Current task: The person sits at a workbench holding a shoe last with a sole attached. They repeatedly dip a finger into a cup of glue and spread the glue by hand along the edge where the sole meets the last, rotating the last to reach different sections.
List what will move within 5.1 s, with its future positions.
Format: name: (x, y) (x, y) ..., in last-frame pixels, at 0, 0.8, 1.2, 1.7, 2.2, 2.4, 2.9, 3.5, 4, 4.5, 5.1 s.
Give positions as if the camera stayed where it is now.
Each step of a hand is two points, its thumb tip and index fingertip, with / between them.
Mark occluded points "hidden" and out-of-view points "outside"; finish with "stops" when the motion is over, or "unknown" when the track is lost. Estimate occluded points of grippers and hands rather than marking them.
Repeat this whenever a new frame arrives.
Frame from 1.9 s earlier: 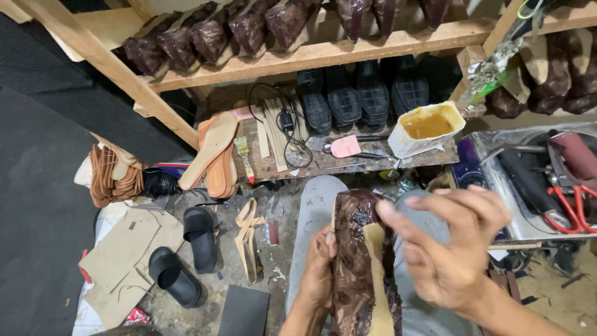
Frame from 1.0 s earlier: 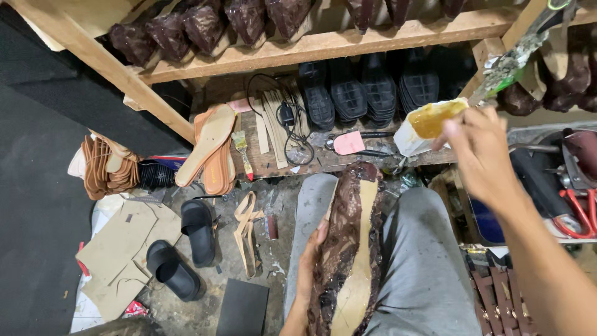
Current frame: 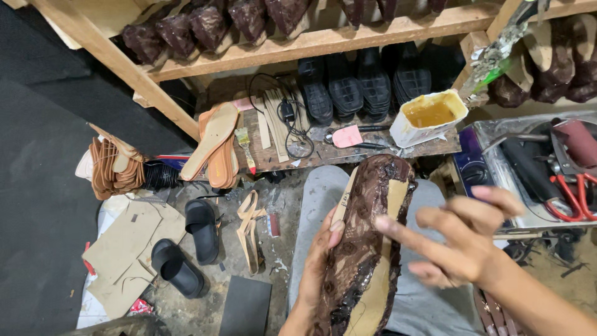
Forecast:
shoe last with brown lace upper and tan sole: (366, 250) (367, 255) (369, 256) (361, 250) (350, 246) (351, 243) (367, 239) (369, 236) stops
left hand: (338, 226)/(353, 199) (339, 235)/(355, 205) (337, 238)/(354, 208) (330, 232)/(346, 212) (320, 220)/(342, 213) (322, 214)/(348, 208) (337, 213)/(351, 188) (339, 212)/(354, 186) stops
right hand: (409, 263)/(385, 214) (413, 260)/(390, 225) (421, 232)/(399, 194) (519, 150)/(455, 153) (425, 111)/(443, 115) (445, 122)/(433, 138) (417, 273)/(385, 220) (409, 279)/(381, 238) (412, 276)/(383, 245) (403, 280)/(383, 249) (409, 270)/(386, 237)

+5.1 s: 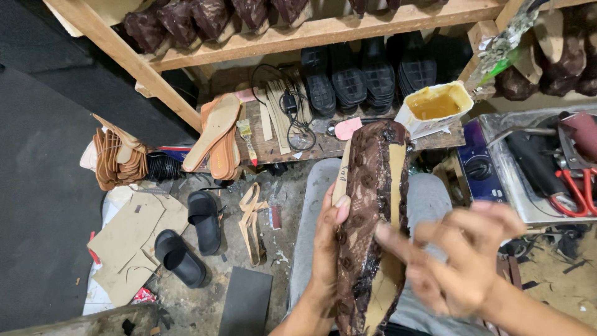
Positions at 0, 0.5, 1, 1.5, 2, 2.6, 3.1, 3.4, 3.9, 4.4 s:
shoe last with brown lace upper and tan sole: (371, 229) (371, 231) (371, 237) (370, 239) (356, 224) (356, 213) (354, 209) (358, 211) (363, 213) (365, 228)
left hand: (341, 205)/(353, 175) (343, 205)/(356, 178) (341, 210)/(357, 187) (344, 217)/(361, 193) (324, 200)/(366, 200) (331, 187)/(367, 186) (328, 188)/(358, 185) (333, 188)/(362, 184) (341, 196)/(347, 171) (342, 208)/(353, 180)
right hand: (408, 262)/(386, 229) (411, 259)/(393, 224) (410, 256)/(384, 221) (419, 224)/(395, 190) (463, 103)/(447, 110) (447, 117)/(423, 130) (389, 256)/(367, 227) (400, 236)/(371, 213) (392, 246)/(371, 216) (404, 236)/(377, 211)

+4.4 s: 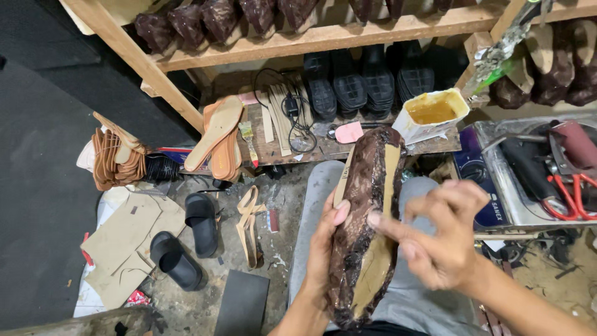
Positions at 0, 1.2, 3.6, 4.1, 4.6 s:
shoe last with brown lace upper and tan sole: (366, 227) (349, 224) hidden hidden outside
left hand: (343, 206)/(354, 181) (324, 205)/(357, 195) (329, 244)/(322, 226) (329, 246)/(321, 226) (320, 241)/(314, 222)
right hand: (404, 234)/(378, 209) (382, 256)/(367, 231) unknown

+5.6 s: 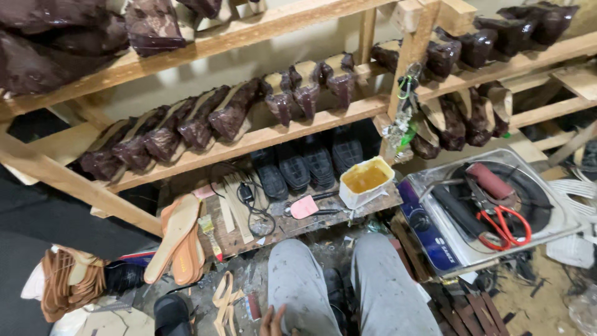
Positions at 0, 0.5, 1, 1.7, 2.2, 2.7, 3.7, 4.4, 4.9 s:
shoe last with brown lace upper and tan sole: hidden (408, 225) (387, 297) (261, 334) (287, 318) (333, 282) (320, 299) (321, 295) (335, 286)
left hand: (296, 312)/(280, 294) (320, 277)/(317, 220) (339, 312)/(343, 280) outside outside/(252, 332) (332, 319)/(319, 301) (324, 329)/(300, 301) (320, 326)/(306, 301) (333, 317)/(326, 300)

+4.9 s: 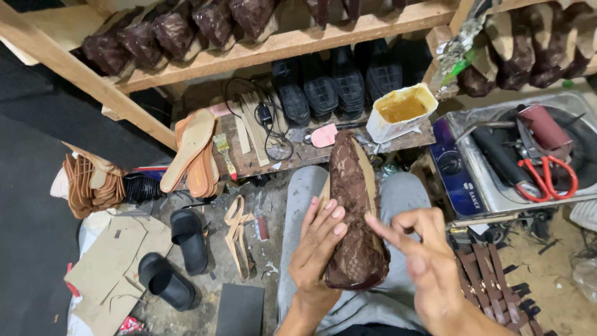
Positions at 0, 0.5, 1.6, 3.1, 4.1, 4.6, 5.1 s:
shoe last with brown lace upper and tan sole: (354, 213) (357, 219) (342, 213) (359, 221) (344, 220) (338, 219) (345, 214)
left hand: (347, 242)/(344, 224) (354, 250)/(347, 231) (340, 242)/(328, 221) (361, 256)/(350, 235) (341, 247)/(330, 225) (335, 247)/(324, 224) (341, 241)/(333, 220)
right hand: (416, 251)/(379, 223) (410, 257)/(379, 228) (404, 104)/(426, 107) (416, 263)/(383, 226) (448, 238)/(397, 222) (399, 110)/(409, 110) (450, 220)/(393, 207)

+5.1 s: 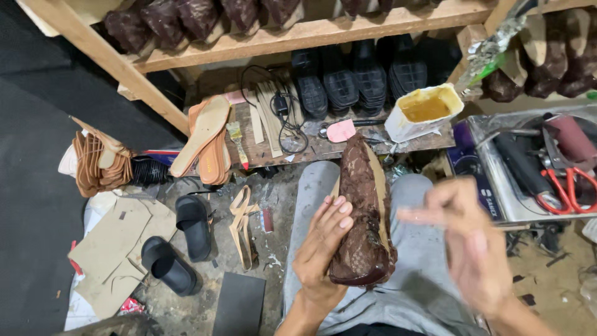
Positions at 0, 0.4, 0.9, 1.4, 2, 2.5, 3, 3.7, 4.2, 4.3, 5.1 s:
shoe last with brown lace upper and tan sole: (362, 213) (377, 218) (374, 220) (378, 221) (377, 222) (379, 222) (384, 223) (384, 235) (384, 242) (384, 243) (389, 260)
left hand: (355, 239)/(349, 217) (369, 248)/(363, 224) (372, 252)/(363, 224) (380, 253)/(368, 223) (380, 253)/(367, 222) (378, 250)/(370, 220) (380, 252)/(374, 219) (377, 259)/(374, 219) (382, 264)/(373, 219) (384, 268)/(374, 221) (385, 285)/(381, 224)
right hand: (476, 227)/(412, 209) (435, 276)/(400, 229) (443, 275)/(402, 238) (438, 276)/(404, 235) (434, 267)/(403, 233) (436, 267)/(404, 232) (442, 276)/(406, 235) (438, 272)/(406, 237) (434, 277)/(403, 234) (435, 281)/(401, 238) (438, 293)/(404, 242)

